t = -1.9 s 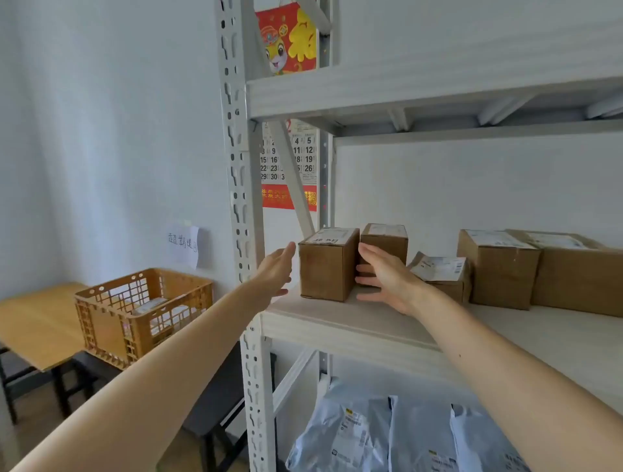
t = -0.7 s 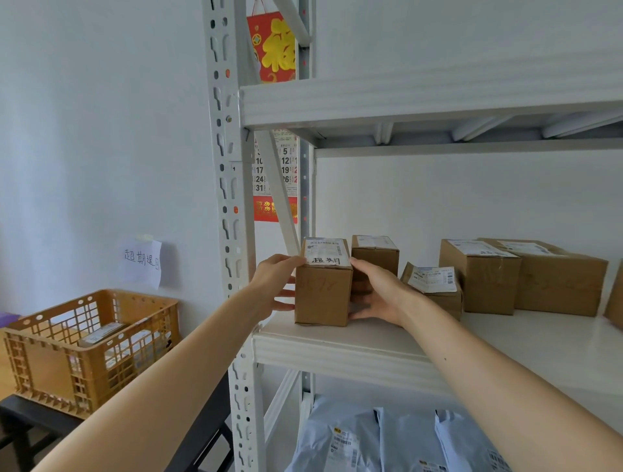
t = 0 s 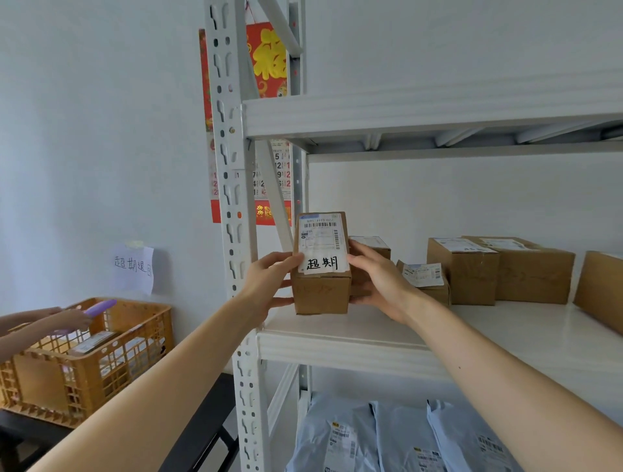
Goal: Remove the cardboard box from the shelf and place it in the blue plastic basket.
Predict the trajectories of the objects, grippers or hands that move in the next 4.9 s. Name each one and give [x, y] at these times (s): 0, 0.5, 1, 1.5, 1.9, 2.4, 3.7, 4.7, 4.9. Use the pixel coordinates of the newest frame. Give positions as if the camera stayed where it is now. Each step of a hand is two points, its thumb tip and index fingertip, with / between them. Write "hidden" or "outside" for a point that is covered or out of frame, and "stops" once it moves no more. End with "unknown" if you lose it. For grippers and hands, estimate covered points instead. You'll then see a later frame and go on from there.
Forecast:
cardboard box with handwritten label: [321, 263] [353, 242] [553, 248] outside outside outside hidden outside outside
left hand: [302, 254]/[300, 257] [331, 235]/[331, 236] [523, 240]/[511, 237] outside outside outside unknown
right hand: [345, 256]/[338, 240] [382, 235]/[378, 218] [601, 248]/[585, 224] outside outside outside unknown

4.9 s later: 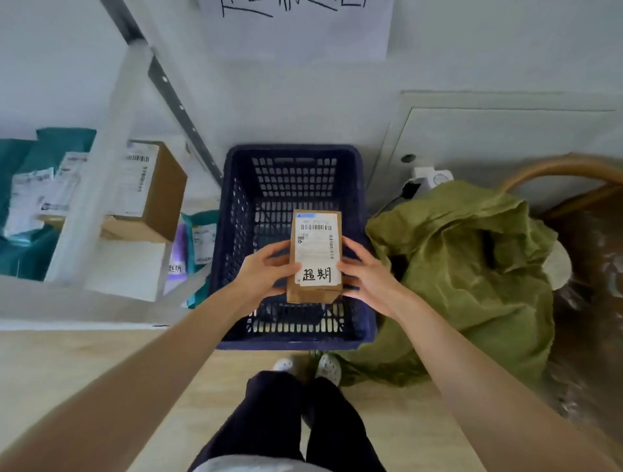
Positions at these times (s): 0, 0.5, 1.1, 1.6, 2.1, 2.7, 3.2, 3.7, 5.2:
cardboard box with handwritten label: [315, 256] [302, 231] [309, 209] [312, 213] [321, 207] [323, 199] [327, 215] [327, 215] hidden
left hand: [300, 265]/[294, 243] [292, 239]/[284, 223] [301, 216]/[295, 204] [303, 221]/[298, 205] [311, 216]/[305, 201] [313, 211]/[307, 200] [309, 228]/[306, 211] [237, 342]/[234, 307] unknown
right hand: [335, 264]/[336, 238] [318, 237]/[319, 220] [320, 214]/[323, 201] [324, 218]/[325, 204] [328, 226]/[329, 213] [329, 217]/[328, 202] [338, 227]/[336, 206] [300, 338]/[293, 292] unknown

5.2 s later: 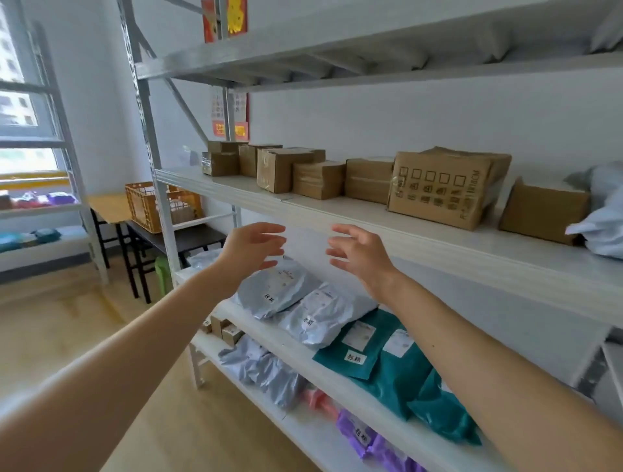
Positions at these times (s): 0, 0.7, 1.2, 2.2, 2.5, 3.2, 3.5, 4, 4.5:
cardboard box with printed label and red writing: [224, 148] [224, 148] [224, 148] [224, 148] [220, 153] [205, 143] [195, 138] [182, 128] [183, 138]
left hand: [282, 242]/[286, 231] [225, 183]/[228, 176] [181, 153]/[184, 148] [203, 136]/[206, 137] [213, 140]/[217, 145] [201, 134]/[206, 137] [190, 132]/[196, 130] [178, 129]/[185, 123] [180, 137]/[188, 131]
right hand: [331, 240]/[329, 228] [256, 182]/[256, 175] [216, 157]/[219, 150] [224, 137]/[233, 137] [227, 140]/[230, 141] [210, 138]/[212, 136] [198, 136]/[210, 129] [190, 133]/[198, 121] [191, 138]/[199, 129]

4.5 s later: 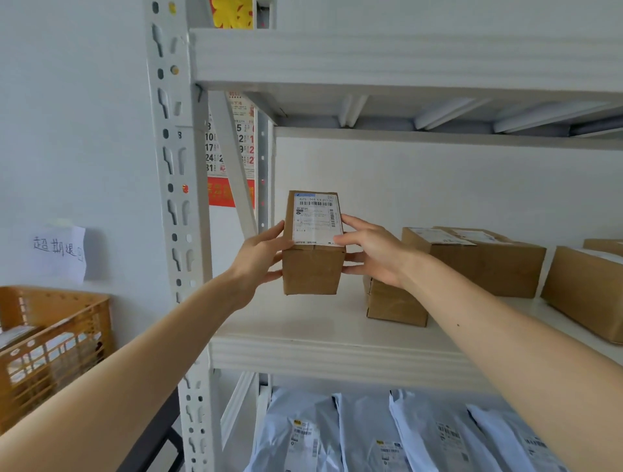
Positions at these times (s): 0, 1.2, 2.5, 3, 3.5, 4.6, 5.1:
cardboard box with printed label and red writing: [313, 242] [281, 267] stops
small cardboard box with peeling label: [396, 302] [396, 302] [396, 244] [398, 228] [364, 276] [349, 278] [349, 278]
left hand: [290, 239]/[292, 219] [319, 209]/[322, 187] [378, 251]/[368, 228] [380, 244]/[369, 215] [347, 270]/[349, 259] [409, 226]/[404, 200] [440, 234]/[426, 225]
right hand: [334, 241]/[330, 215] [352, 226]/[352, 223] [423, 261]/[426, 230] [423, 253]/[430, 215] [385, 270]/[386, 262] [462, 222]/[456, 217] [496, 237]/[488, 231]

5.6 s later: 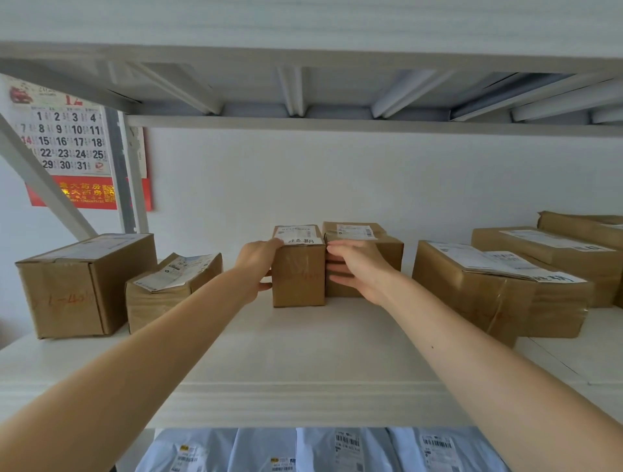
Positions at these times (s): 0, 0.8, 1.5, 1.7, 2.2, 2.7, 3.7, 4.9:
taped cardboard box with handwritten label: [298, 266] [275, 252] [265, 281] [330, 342] outside hidden outside outside
left hand: [282, 242]/[287, 249] [258, 260]/[249, 240] [225, 345]/[217, 277] [288, 423]/[282, 331] outside unknown
right hand: [328, 250]/[322, 246] [301, 257]/[306, 237] [308, 337]/[324, 271] [387, 416]/[408, 336] outside unknown

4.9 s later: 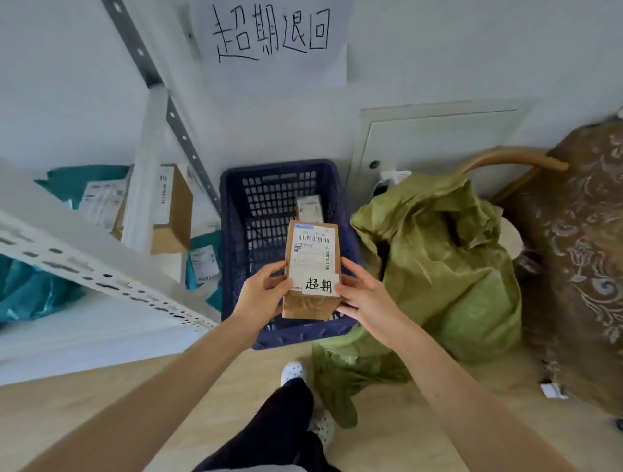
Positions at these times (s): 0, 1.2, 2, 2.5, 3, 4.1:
taped cardboard box with handwritten label: [312, 269] [279, 215] [280, 215] [282, 215] [281, 210] hidden
left hand: [290, 278]/[289, 262] [268, 228]/[261, 217] [271, 225]/[266, 214] [275, 231]/[269, 220] [273, 221]/[270, 213] [287, 249]/[273, 225]
right hand: [332, 286]/[334, 258] [295, 227]/[293, 212] [300, 221]/[293, 212] [298, 221]/[294, 214] [297, 210]/[295, 206] [314, 231]/[301, 221]

